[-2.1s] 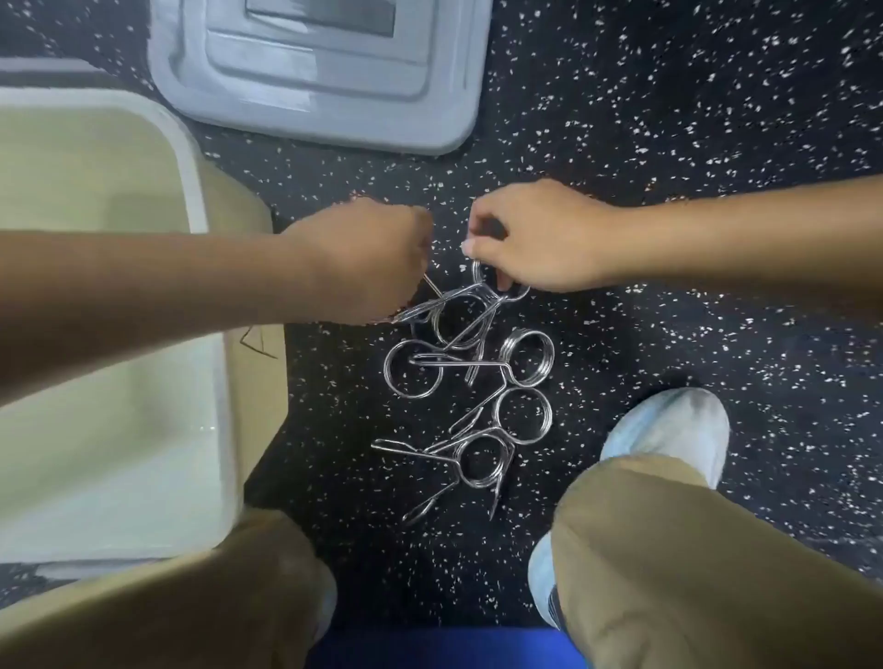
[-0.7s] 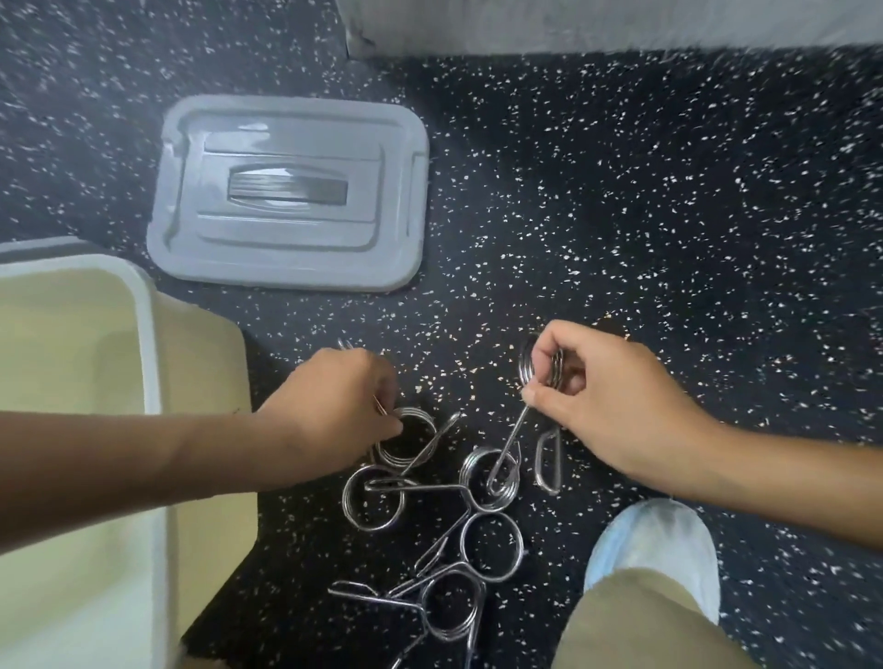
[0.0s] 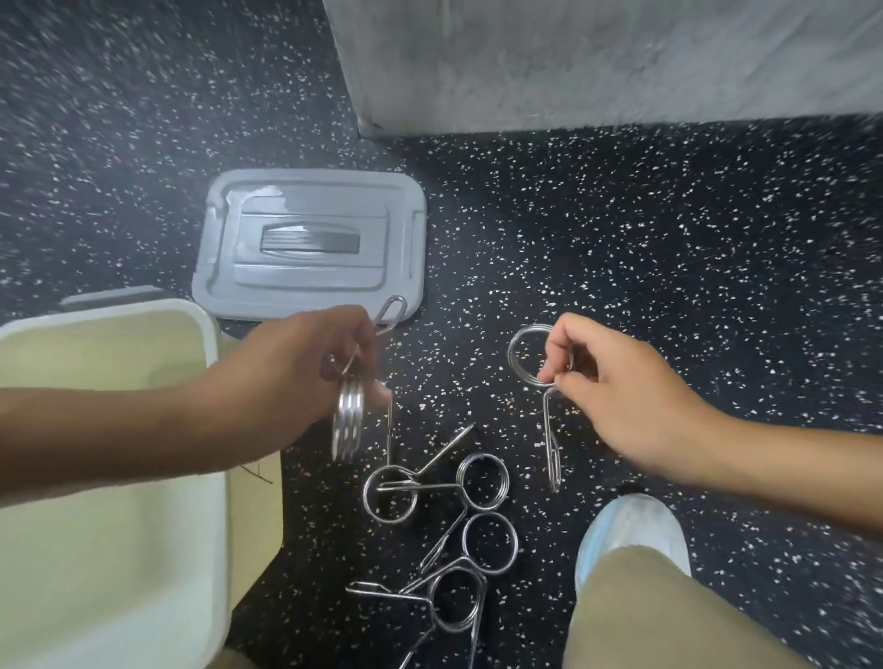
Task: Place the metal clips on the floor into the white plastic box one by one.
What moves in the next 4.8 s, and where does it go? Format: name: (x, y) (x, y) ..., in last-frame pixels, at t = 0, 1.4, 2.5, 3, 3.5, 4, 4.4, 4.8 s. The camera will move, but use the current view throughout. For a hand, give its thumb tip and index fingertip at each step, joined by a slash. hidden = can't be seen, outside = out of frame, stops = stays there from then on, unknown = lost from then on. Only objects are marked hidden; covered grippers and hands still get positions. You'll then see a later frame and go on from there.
metal spring clip: (352, 407) (77, 502) (210, 521) (139, 535) stops
metal spring clip: (538, 364) (326, 411) (292, 414) (155, 405) (51, 383) (140, 426) (171, 418) (174, 417)
left hand: (390, 396)/(376, 377) (71, 501)/(76, 490) (194, 508)/(217, 486) (155, 509)/(172, 484) (45, 552)/(72, 545) (79, 559)/(100, 560) (87, 557)/(107, 558) (90, 525)/(114, 523)
right hand: (569, 377)/(555, 375) (350, 414)/(334, 419) (329, 414)/(299, 422) (175, 368)/(117, 357) (26, 345)/(41, 342) (149, 382)/(125, 399) (175, 381)/(174, 388) (110, 379)/(125, 377)

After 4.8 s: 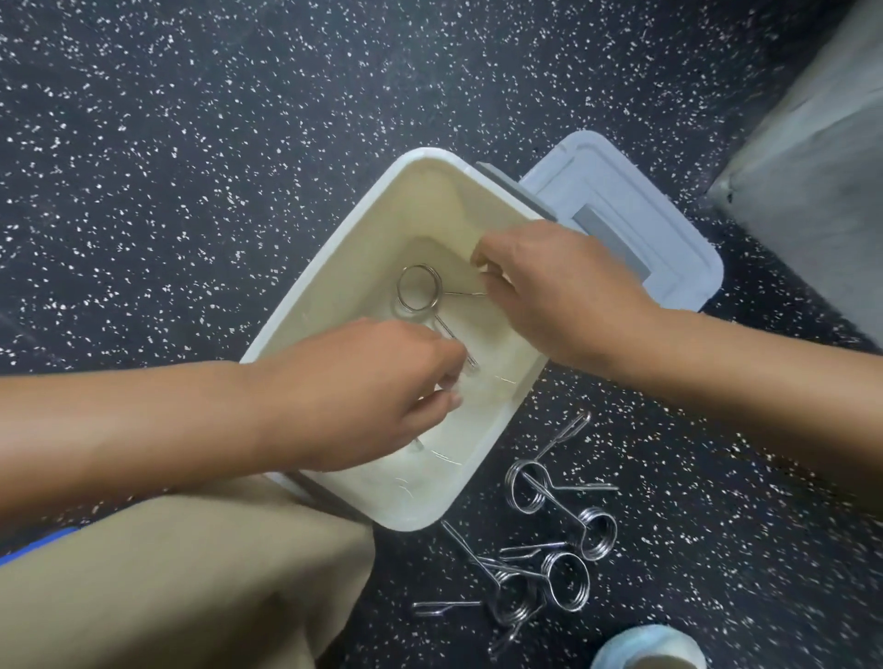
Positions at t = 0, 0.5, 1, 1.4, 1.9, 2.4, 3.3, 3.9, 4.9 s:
metal spring clip: (531, 483) (531, 483) (531, 483) (531, 483) (534, 485) (565, 480) (460, 387) (390, 379) (378, 377)
metal spring clip: (592, 532) (592, 532) (592, 532) (589, 536) (594, 544) (690, 546) (618, 449) (588, 437) (594, 425)
left hand: (469, 388)/(446, 385) (585, 490)/(555, 483) (546, 550)/(524, 520) (519, 494)/(497, 457) (517, 485)/(515, 483) (547, 471)/(548, 487) (433, 363)/(447, 382) (348, 338)/(375, 336) (350, 340)/(367, 343)
right hand: (494, 264)/(485, 264) (670, 445)/(644, 426) (634, 553)/(625, 529) (582, 553)/(578, 529) (587, 557)/(579, 531) (686, 552)/(697, 566) (618, 472)/(638, 416) (582, 479)/(615, 465) (591, 447)/(601, 410)

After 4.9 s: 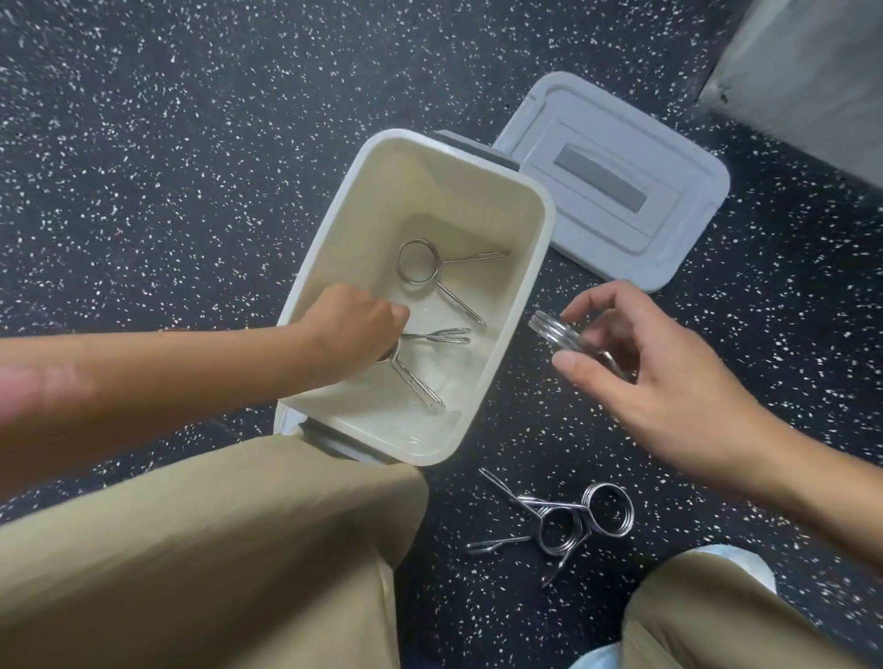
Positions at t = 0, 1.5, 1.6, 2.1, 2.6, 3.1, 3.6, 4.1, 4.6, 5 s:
metal spring clip: (566, 339) (421, 266) stops
metal spring clip: (604, 510) (604, 510) (604, 510) (604, 510) (604, 510) (604, 510) (592, 520) (640, 519) (675, 447) (681, 425)
metal spring clip: (553, 530) (553, 530) (553, 530) (553, 530) (553, 530) (553, 530) (553, 530) (548, 528) (576, 493) (579, 430)
left hand: (360, 317)/(377, 318) (387, 308)/(349, 305) (390, 310)/(351, 307) (410, 314)/(373, 309) (521, 377)/(488, 357) (571, 494)/(551, 472) (521, 511)/(527, 488) (499, 497)/(505, 493) (551, 499)/(536, 492) (545, 445)/(524, 451)
right hand: (557, 356)/(563, 323) (440, 246)/(435, 249) (442, 243)/(436, 245) (468, 246)/(442, 244) (582, 373)/(562, 356) (615, 524)/(596, 481) (583, 530)/(578, 504) (656, 521)/(630, 513) (713, 442)/(672, 432) (719, 425)/(691, 421)

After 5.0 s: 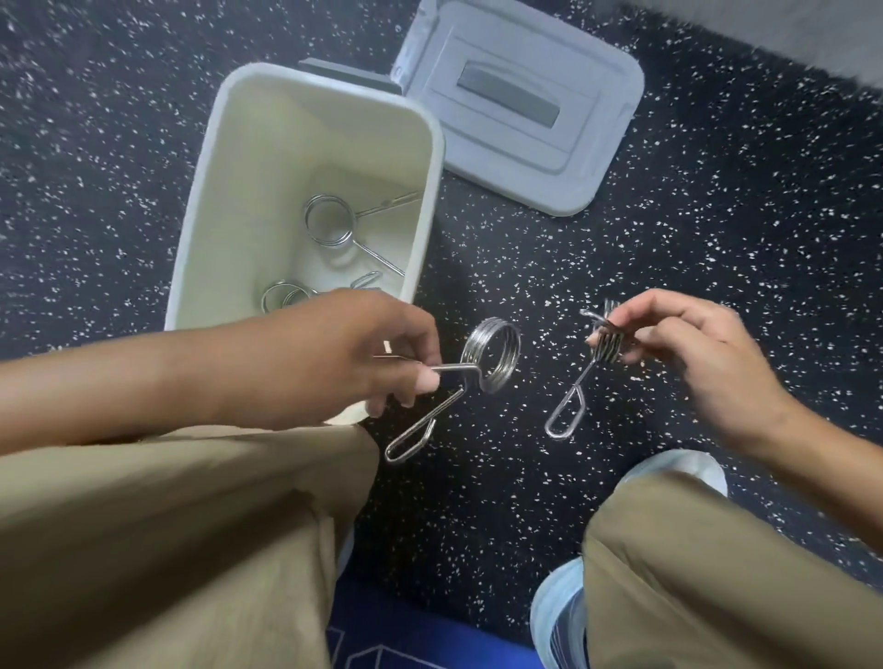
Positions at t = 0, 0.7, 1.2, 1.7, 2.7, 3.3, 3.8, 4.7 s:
metal spring clip: (606, 339) (485, 291) (488, 300) (497, 303) (382, 207) (313, 181) (325, 216) (314, 207)
metal spring clip: (486, 359) (240, 251) (303, 332) (305, 330) (264, 334) (323, 329) (314, 317) (247, 287)
left hand: (447, 380)/(428, 389) (244, 254)/(247, 245) (332, 278)/(327, 287) (329, 283)/(344, 296) (285, 274)/(275, 249) (302, 315)/(307, 285) (277, 304)/(319, 285) (267, 262)/(259, 227)
right hand: (639, 332)/(608, 332) (523, 277)/(487, 277) (531, 283)/(492, 285) (537, 287)/(497, 291) (395, 210)/(387, 196) (320, 154)/(334, 166) (331, 189)/(337, 200) (294, 116)/(291, 116)

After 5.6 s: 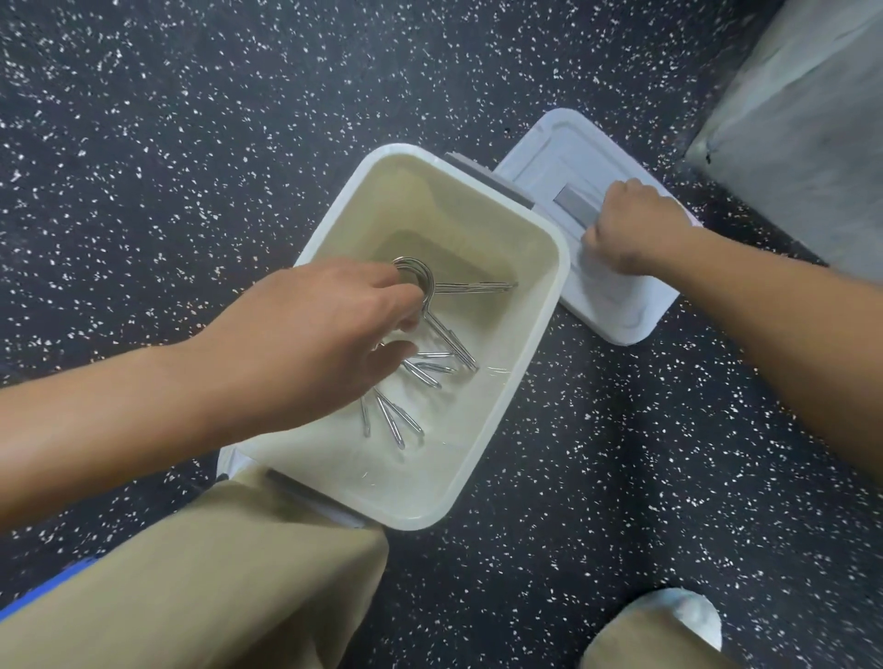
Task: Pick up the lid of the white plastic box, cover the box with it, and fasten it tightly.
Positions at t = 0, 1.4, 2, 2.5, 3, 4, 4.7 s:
gray plastic lid with handle: (596, 223) (401, 340) (394, 328) (399, 334) (405, 332) (410, 327) (426, 316)
white plastic box: (403, 335) (403, 335) (403, 335) (403, 335) (403, 335) (408, 357) (409, 353)
left hand: (418, 348)/(411, 327) (274, 249)/(256, 245) (269, 372)/(277, 346) (267, 470)/(341, 391) (288, 477)/(346, 385) (500, 361)/(456, 334) (508, 339)/(471, 337)
right hand: (594, 222)/(623, 198) (438, 331)/(462, 370) (412, 327)/(441, 373) (477, 180)/(517, 160) (472, 166)/(502, 200) (533, 143)/(503, 192) (623, 396)/(612, 422)

